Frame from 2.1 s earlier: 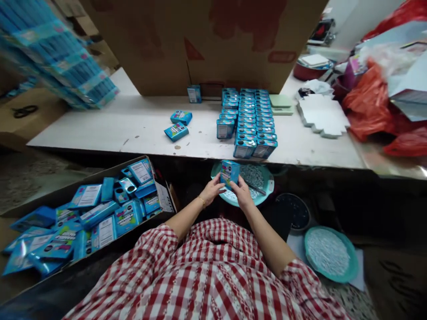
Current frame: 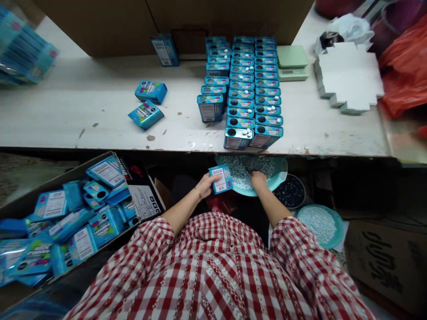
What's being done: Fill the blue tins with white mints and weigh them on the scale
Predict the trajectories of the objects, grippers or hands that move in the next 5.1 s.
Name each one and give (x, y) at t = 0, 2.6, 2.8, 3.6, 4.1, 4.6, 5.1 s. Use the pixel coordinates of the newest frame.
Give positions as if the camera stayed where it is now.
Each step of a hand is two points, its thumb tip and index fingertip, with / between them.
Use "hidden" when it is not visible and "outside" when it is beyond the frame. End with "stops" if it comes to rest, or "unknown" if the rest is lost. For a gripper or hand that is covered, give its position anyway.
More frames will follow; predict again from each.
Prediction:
blue mint tin: (221, 179) (201, 189) (195, 189) (195, 184) (201, 172) (220, 175) (208, 177)
narrow metal scoop: hidden (233, 191) (233, 191) (227, 184) (235, 174) (230, 176) (231, 177)
left hand: (221, 177)/(221, 172) (201, 185)/(204, 181) (197, 187)/(197, 181) (196, 182)/(197, 178) (205, 180)/(201, 169) (220, 181)/(223, 170) (211, 183)/(208, 171)
right hand: (253, 177)/(250, 175) (234, 212)/(232, 216) (243, 212)/(241, 216) (231, 186)/(228, 186) (243, 183)/(240, 183) (238, 175)/(237, 175) (242, 180)/(239, 179)

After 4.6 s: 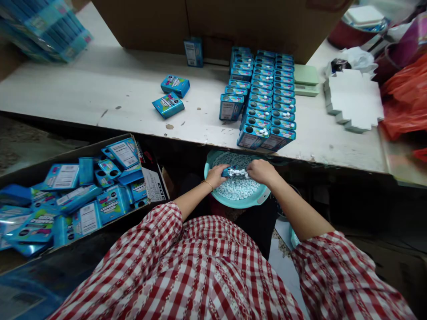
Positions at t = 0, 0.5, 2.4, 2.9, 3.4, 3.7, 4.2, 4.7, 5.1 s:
blue mint tin: (228, 172) (217, 171) (221, 166) (222, 170) (226, 172) (220, 171) (218, 166) (225, 173) (222, 171)
narrow metal scoop: (239, 172) (237, 176) hidden (244, 173) (238, 173) (241, 175) (236, 182) (235, 174) (248, 174)
left hand: (227, 178)/(231, 167) (220, 177)/(218, 166) (222, 173)/(218, 161) (224, 174)/(224, 164) (226, 176)/(229, 166) (222, 176)/(220, 166) (220, 172)/(217, 163) (224, 178)/(227, 167) (224, 177)/(223, 167)

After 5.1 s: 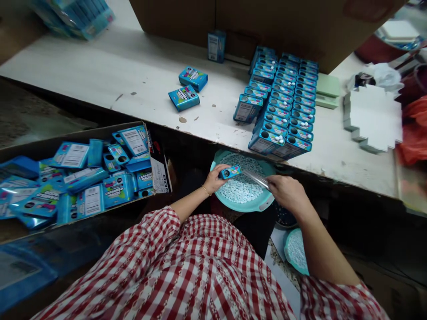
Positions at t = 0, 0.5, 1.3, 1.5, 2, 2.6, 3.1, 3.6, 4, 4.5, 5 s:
blue mint tin: (230, 172) (243, 119) (247, 115) stops
blue mint tin: (183, 98) (183, 98) (212, 145) (210, 174) (211, 177) (228, 166) (234, 173) (225, 167) (222, 163) (232, 172) (225, 168)
narrow metal scoop: (256, 180) (236, 184) (238, 180) (232, 183) (233, 186) (252, 176) (243, 173) (238, 182) (233, 185) (244, 175) (251, 174)
left hand: (231, 179)/(231, 168) (244, 127)/(239, 114) (216, 161)/(209, 129) (211, 175)/(215, 162) (213, 177)/(213, 172) (228, 173)/(227, 163) (230, 178)/(236, 167) (224, 175)/(222, 165) (223, 170)/(219, 161) (229, 177)/(234, 167) (224, 174)/(222, 165)
right hand: (268, 184)/(264, 184) (245, 190)/(241, 187) (244, 187)/(238, 186) (241, 190)/(235, 191) (239, 191)/(233, 191) (262, 186)/(252, 183) (248, 173)/(248, 170) (245, 185)/(241, 185) (246, 189)/(238, 187) (258, 177)/(250, 177) (260, 178)/(256, 176)

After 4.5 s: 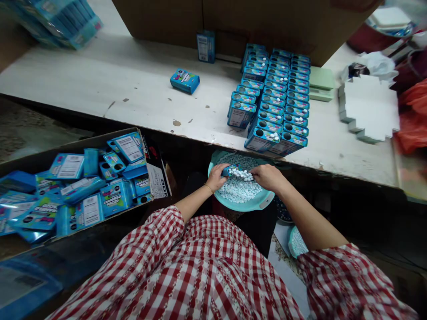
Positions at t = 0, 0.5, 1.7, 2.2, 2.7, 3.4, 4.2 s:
blue mint tin: (230, 172) (222, 168) (229, 171) (222, 170) (220, 163) (228, 174) (233, 159)
narrow metal scoop: (242, 174) (250, 172) (239, 172) (242, 175) (236, 186) (243, 178) (239, 186)
left hand: (227, 177)/(231, 166) (222, 175)/(220, 165) (228, 176)/(230, 166) (223, 175)/(222, 167) (222, 171)/(218, 162) (226, 179)/(229, 170) (233, 168)/(228, 155)
right hand: (255, 175)/(248, 176) (258, 176)/(254, 174) (251, 173)/(246, 174) (253, 181)/(248, 178) (246, 188)/(239, 188) (257, 180)/(252, 182) (249, 190)/(244, 187)

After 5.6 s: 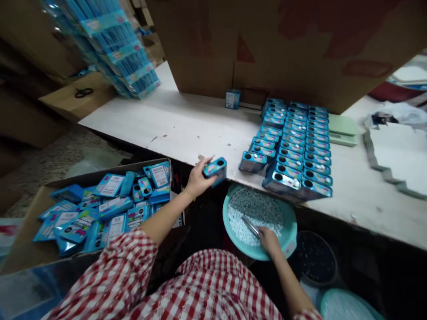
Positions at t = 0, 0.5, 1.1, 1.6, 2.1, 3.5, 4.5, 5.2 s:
blue mint tin: (215, 170) (219, 260) (224, 224) (233, 211) (248, 212) (241, 206) (236, 206) (244, 208)
narrow metal scoop: (252, 227) (270, 207) (255, 214) (245, 220) (261, 214) (266, 219) (250, 219) (261, 216)
left hand: (215, 176)/(214, 161) (206, 273)/(228, 251) (223, 244)/(228, 215) (238, 228)/(231, 199) (247, 224)/(247, 200) (246, 217)/(237, 194) (243, 218)/(231, 196) (248, 218)/(241, 195)
right hand: (261, 231)/(255, 228) (273, 220)/(270, 220) (262, 224)/(257, 222) (256, 229)/(248, 226) (274, 222)/(265, 218) (276, 230)/(265, 222) (257, 224)/(251, 221) (271, 224)/(262, 218)

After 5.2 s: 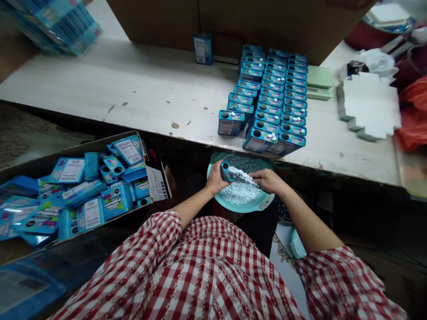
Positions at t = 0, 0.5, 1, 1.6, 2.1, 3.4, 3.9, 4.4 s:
blue mint tin: (227, 172) (228, 174) (224, 176) (223, 171) (223, 170) (226, 178) (228, 175) (220, 166)
narrow metal scoop: (244, 176) (241, 174) (237, 180) (244, 181) (246, 180) (238, 183) (245, 177) (255, 175)
left hand: (232, 180)/(224, 161) (230, 183)/(226, 163) (229, 185)/(221, 165) (229, 179)/(217, 160) (230, 180)/(220, 161) (232, 187)/(224, 165) (231, 183)/(226, 163) (232, 174)/(213, 151)
right hand: (252, 181)/(244, 178) (249, 172)/(242, 173) (245, 184)/(241, 182) (255, 187)/(247, 184) (256, 185)/(249, 182) (246, 186)/(241, 184) (256, 184)/(249, 180) (264, 180)/(257, 177)

